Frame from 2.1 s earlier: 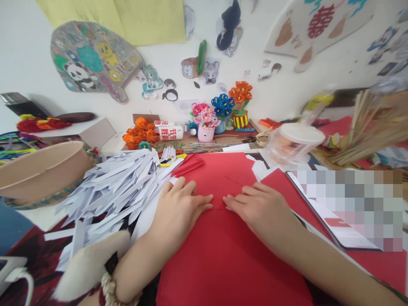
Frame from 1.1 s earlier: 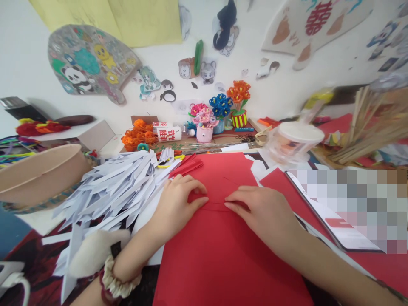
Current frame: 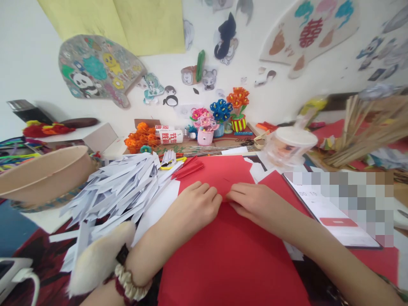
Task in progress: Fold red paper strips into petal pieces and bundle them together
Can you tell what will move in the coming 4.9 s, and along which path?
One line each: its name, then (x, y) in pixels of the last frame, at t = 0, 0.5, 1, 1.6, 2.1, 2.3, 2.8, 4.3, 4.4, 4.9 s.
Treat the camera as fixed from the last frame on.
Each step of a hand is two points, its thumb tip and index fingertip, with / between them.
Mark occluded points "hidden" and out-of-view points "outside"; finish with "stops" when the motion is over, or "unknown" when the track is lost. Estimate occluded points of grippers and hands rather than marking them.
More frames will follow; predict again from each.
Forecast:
narrow folded red paper petal: (224, 199) (222, 204) (221, 203) (220, 196) (220, 210) (221, 207) (186, 166) hidden hidden hidden
left hand: (211, 202)/(211, 208) (202, 204)/(201, 215) (209, 205)/(207, 212) (202, 196)/(204, 202) (217, 209)/(217, 219) (217, 207)/(218, 216) (180, 165)/(180, 167) (208, 212)/(201, 195) (207, 211)/(193, 192) (202, 213)/(195, 198)
right hand: (235, 200)/(233, 208) (250, 201)/(233, 209) (229, 208)/(232, 209) (239, 194)/(235, 200) (225, 207)/(225, 219) (224, 205)/(227, 215) (242, 181)/(235, 176) (225, 197)/(220, 189) (223, 201)/(219, 191) (225, 196)/(218, 192)

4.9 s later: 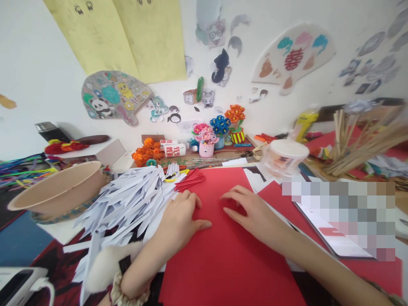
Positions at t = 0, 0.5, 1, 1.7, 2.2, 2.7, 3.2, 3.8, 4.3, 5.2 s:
wide red paper strip: (213, 200) (213, 200) (214, 203) (226, 197) (225, 201) (227, 213) (226, 217) (227, 221) (223, 225) (212, 221)
left hand: (206, 224)/(199, 209) (199, 212)/(190, 203) (217, 208)/(203, 217) (209, 205)/(226, 186) (220, 200)/(221, 199) (228, 208)/(225, 215) (229, 209)/(228, 217) (226, 206)/(225, 216) (217, 196)/(217, 203) (212, 194)/(208, 210)
right hand: (227, 207)/(220, 202) (230, 205)/(222, 209) (222, 209)/(229, 219) (227, 199)/(219, 199) (228, 191)/(223, 204) (229, 193)/(236, 207) (228, 199)/(239, 212) (227, 199)/(236, 214) (222, 206)/(233, 219) (210, 196)/(220, 209)

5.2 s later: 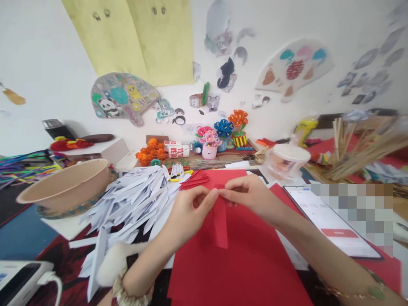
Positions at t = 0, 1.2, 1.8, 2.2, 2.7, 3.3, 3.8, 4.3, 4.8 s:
wide red paper strip: (220, 218) (223, 205) (224, 203) (225, 201) (225, 198) (229, 194) (228, 194) (235, 192) (233, 194)
left hand: (220, 191)/(216, 208) (230, 209)/(222, 219) (230, 210)/(224, 222) (231, 213)/(223, 220) (231, 212)/(221, 222) (232, 211)/(228, 227) (232, 209)/(228, 225) (241, 209)/(239, 230) (238, 209)/(231, 227)
right hand: (218, 193)/(228, 206) (225, 184)/(233, 197) (225, 181)/(231, 192) (224, 180)/(231, 190) (224, 179)/(232, 190) (229, 175)/(233, 185) (229, 175)/(236, 185) (235, 174)/(241, 184) (235, 176)/(240, 186)

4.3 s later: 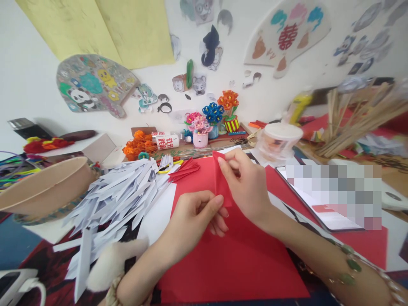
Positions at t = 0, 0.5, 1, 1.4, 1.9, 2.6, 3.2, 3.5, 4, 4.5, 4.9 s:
wide red paper strip: (221, 179) (218, 182) (213, 188) (211, 190) (204, 196) (199, 202) (193, 211) (194, 214) (199, 219) (200, 207) (204, 194)
left hand: (227, 197)/(226, 218) (224, 197)/(217, 217) (221, 194)/(210, 214) (213, 190)/(201, 212) (207, 186)/(193, 209) (199, 180)/(190, 204) (193, 180)/(186, 201) (192, 180)/(185, 199) (188, 178)/(177, 200) (191, 179)/(184, 200) (197, 183)/(190, 205)
right hand: (221, 160)/(227, 171) (220, 163)/(226, 173) (215, 168)/(222, 179) (211, 168)/(220, 180) (205, 172)/(214, 184) (200, 174)/(211, 188) (195, 182)/(207, 195) (195, 184)/(206, 197) (192, 193)/(205, 203) (196, 185)/(211, 201) (202, 175)/(216, 193)

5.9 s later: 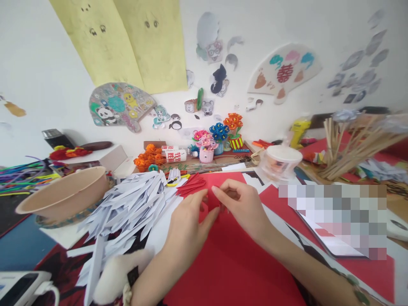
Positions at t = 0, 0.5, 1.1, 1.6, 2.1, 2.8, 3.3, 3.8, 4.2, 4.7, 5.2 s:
wide red paper strip: (214, 194) (211, 195) (211, 199) (208, 202) (209, 216) (211, 216) (212, 218) (215, 221) (215, 224) stops
left hand: (215, 210)/(212, 198) (223, 213)/(221, 213) (207, 197)/(209, 209) (203, 195)/(202, 193) (197, 195)/(198, 191) (206, 193)/(203, 195) (211, 200)/(204, 199) (213, 200)/(208, 202) (212, 198)/(207, 203) (208, 196)/(208, 202) (206, 194)/(206, 207)
right hand: (212, 188)/(223, 203) (208, 192)/(209, 188) (212, 194)/(220, 200) (209, 197)/(208, 201) (209, 198)/(227, 208) (211, 198)/(233, 208) (208, 199)/(230, 209) (207, 203)/(218, 212) (207, 206)/(227, 212) (208, 210)/(222, 217) (206, 206)/(214, 216)

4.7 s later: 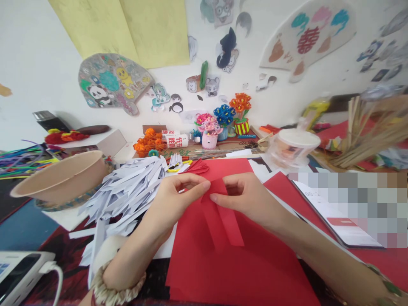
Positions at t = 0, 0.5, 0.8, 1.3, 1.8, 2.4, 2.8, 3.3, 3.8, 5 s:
wide red paper strip: (222, 214) (222, 213) (220, 213) (221, 215) (220, 218) (222, 216) (221, 215) (224, 215) (226, 213) (219, 162)
left hand: (212, 182)/(211, 189) (209, 180)/(209, 193) (212, 186)/(211, 195) (216, 190)/(211, 196) (212, 189)/(208, 196) (213, 191)/(211, 197) (212, 188)/(210, 197) (210, 184)/(207, 198) (205, 183)/(199, 200) (218, 186)/(209, 195)
right hand: (211, 197)/(227, 204) (209, 193)/(218, 203) (210, 201)/(227, 203) (210, 202)/(224, 204) (213, 201)/(220, 200) (209, 195)/(232, 203) (210, 192)/(239, 200) (212, 192)/(243, 199) (214, 187)/(241, 197) (214, 182)/(224, 193)

